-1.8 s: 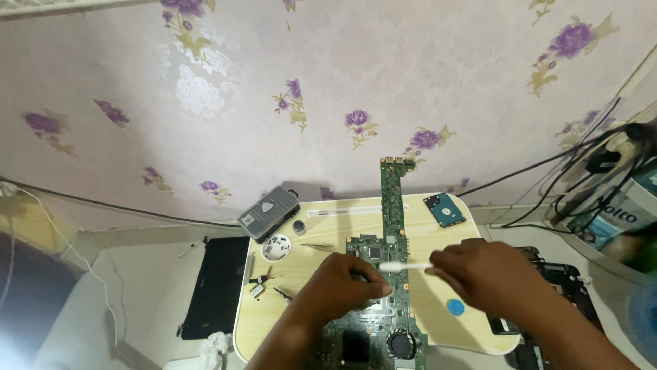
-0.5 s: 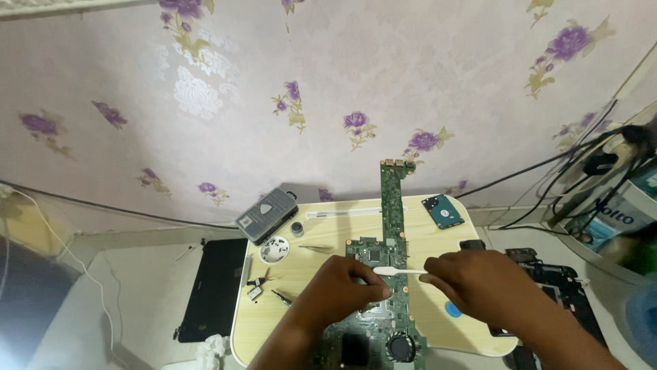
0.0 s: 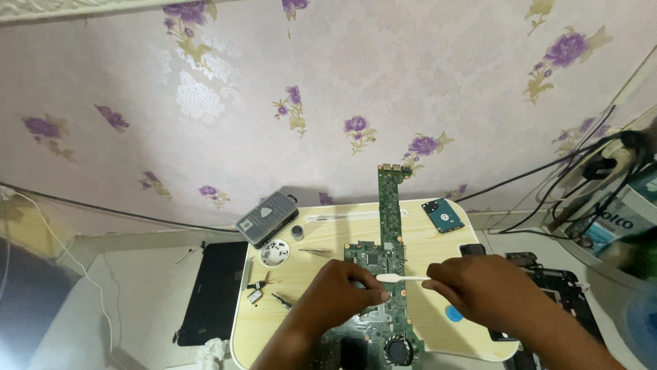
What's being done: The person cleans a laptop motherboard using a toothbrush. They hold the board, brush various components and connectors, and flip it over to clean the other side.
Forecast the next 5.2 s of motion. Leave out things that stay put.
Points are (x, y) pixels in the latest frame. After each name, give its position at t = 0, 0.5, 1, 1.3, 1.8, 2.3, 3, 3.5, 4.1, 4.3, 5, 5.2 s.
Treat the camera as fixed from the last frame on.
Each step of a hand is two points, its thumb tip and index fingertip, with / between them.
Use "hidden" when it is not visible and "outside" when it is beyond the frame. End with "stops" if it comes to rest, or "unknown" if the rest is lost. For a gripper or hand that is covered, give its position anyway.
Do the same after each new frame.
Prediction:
green laptop motherboard: (392, 288) (383, 281) (382, 276) (383, 276) (383, 277) (382, 277) (382, 277) (386, 271) (390, 278) (392, 277) (387, 279) (388, 281)
white and pink toothbrush: (419, 279) (422, 267) (420, 263) (418, 263) (418, 262) (416, 262) (419, 259) (418, 253) (425, 273) (431, 264) (432, 255) (423, 273)
left hand: (388, 293)/(384, 298) (386, 266)/(385, 268) (381, 262)/(381, 263) (380, 262)/(381, 262) (379, 262)/(380, 260) (379, 261)/(381, 261) (379, 260)/(380, 261) (385, 278)/(386, 282) (391, 288)/(390, 294) stops
right hand: (428, 282)/(450, 282) (433, 278)/(451, 292) (430, 273)/(442, 282) (429, 272)/(443, 283) (428, 273)/(444, 283) (427, 271)/(442, 283) (427, 270)/(441, 280) (427, 267)/(446, 275) (435, 284)/(455, 290) (439, 280)/(456, 284) (450, 273)/(450, 268) (446, 283)/(443, 276)

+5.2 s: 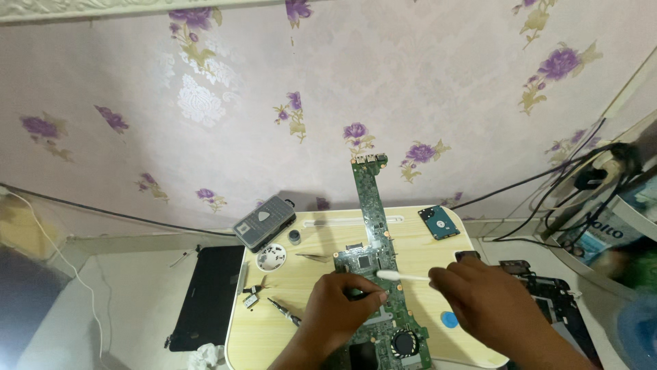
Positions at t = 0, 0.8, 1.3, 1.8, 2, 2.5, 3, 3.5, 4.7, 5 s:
green laptop motherboard: (385, 285) (387, 283) (385, 282) (381, 299) (379, 301) (378, 296) (379, 286) (391, 286) (406, 277) (406, 278)
white and pink toothbrush: (419, 277) (441, 254) (424, 267) (417, 280) (416, 281) (413, 280) (410, 281) (405, 278) (403, 271) (408, 267)
left hand: (384, 292)/(384, 296) (387, 297)/(386, 300) (384, 294)/(383, 297) (379, 290)/(379, 291) (376, 289)/(376, 290) (373, 285)/(374, 286) (379, 290)/(378, 291) (404, 316)/(398, 320) (429, 338)/(414, 279) (424, 334)/(428, 295)
right hand: (441, 288)/(438, 280) (454, 271)/(455, 262) (437, 283)/(441, 283) (434, 297)/(438, 294) (434, 297)/(435, 290) (428, 296)/(430, 292) (426, 295)/(427, 290) (421, 289)/(428, 290) (393, 296)/(400, 301) (399, 291)/(398, 294)

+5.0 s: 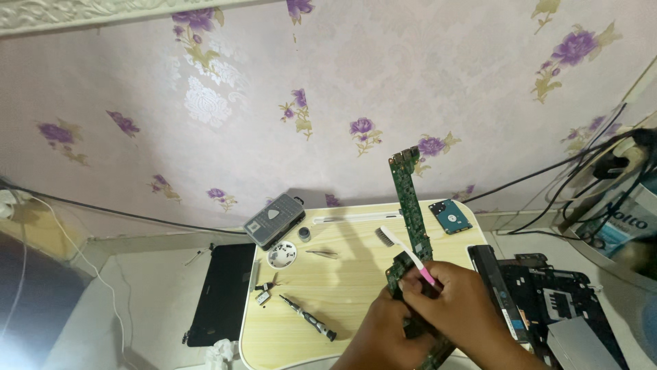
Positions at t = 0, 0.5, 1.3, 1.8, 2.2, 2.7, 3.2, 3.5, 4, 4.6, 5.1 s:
green laptop motherboard: (416, 274) (414, 289) (419, 287) (418, 285) (407, 278) (392, 271) (392, 278) (393, 277) (391, 278) (381, 276) (381, 278)
white and pink toothbrush: (418, 263) (421, 275) (428, 272) (441, 249) (456, 242) (428, 283) (439, 273) (445, 267) (436, 273) (428, 270) (424, 267)
left hand: (435, 331)/(438, 292) (430, 323)/(428, 324) (431, 321)/(429, 323) (429, 317)/(427, 319) (416, 300)/(416, 304) (402, 282)/(406, 283) (407, 298)/(404, 294) (404, 295)/(403, 293) (404, 297)/(403, 299) (396, 291)/(394, 296) (394, 289)/(388, 305)
right hand: (410, 288)/(408, 290) (435, 280)/(446, 284) (444, 276)/(451, 274) (454, 263)/(465, 265) (470, 252)/(470, 269) (407, 311)/(412, 312) (413, 304)/(415, 304) (416, 294)/(416, 299) (416, 298)/(422, 305) (411, 293)/(417, 301) (431, 276)/(442, 298)

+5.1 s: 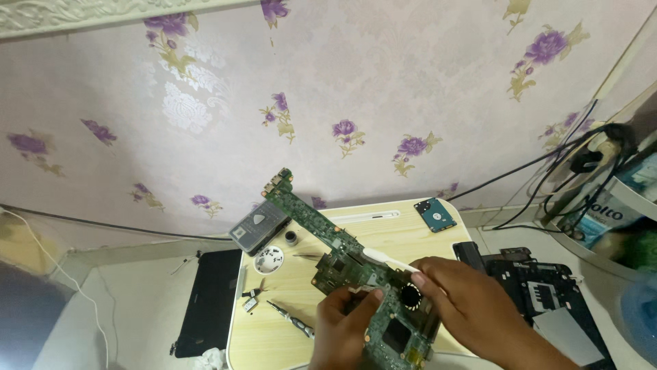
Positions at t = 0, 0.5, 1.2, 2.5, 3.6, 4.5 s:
green laptop motherboard: (365, 280) (358, 276) (357, 275) (349, 269) (377, 280) (372, 278)
white and pink toothbrush: (407, 267) (418, 280) (416, 283) (437, 271) (446, 276) (496, 251)
left hand: (379, 291)/(373, 306) (368, 285)/(365, 301) (368, 286)/(363, 303) (350, 276)/(348, 289) (387, 295)/(385, 301) (366, 303)/(369, 280)
right hand: (414, 277)/(425, 298) (435, 286)/(425, 277) (432, 291)/(423, 286) (452, 283)/(467, 285) (415, 298)/(408, 286) (460, 268)/(457, 267)

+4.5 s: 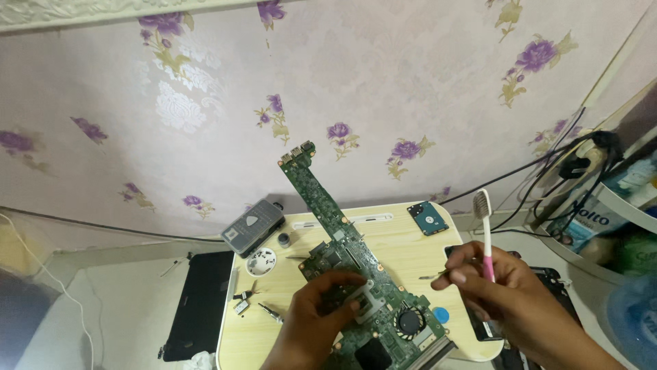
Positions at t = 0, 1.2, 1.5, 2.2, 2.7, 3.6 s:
green laptop motherboard: (365, 280) (365, 267) (369, 266) stops
white and pink toothbrush: (488, 253) (458, 236) (455, 239) (460, 244) stops
small ribbon cable with blue tip: (435, 275) (418, 260) (420, 261) (427, 269) (423, 267) (422, 267)
left hand: (359, 304)/(362, 281) (360, 283)/(359, 256) (367, 286)/(366, 260) (377, 295)/(372, 265) stops
right hand: (453, 270)/(450, 269) (418, 258)/(421, 255) (424, 261)/(421, 245) (435, 266)/(437, 254) (427, 266)/(435, 259) (424, 270)/(428, 250)

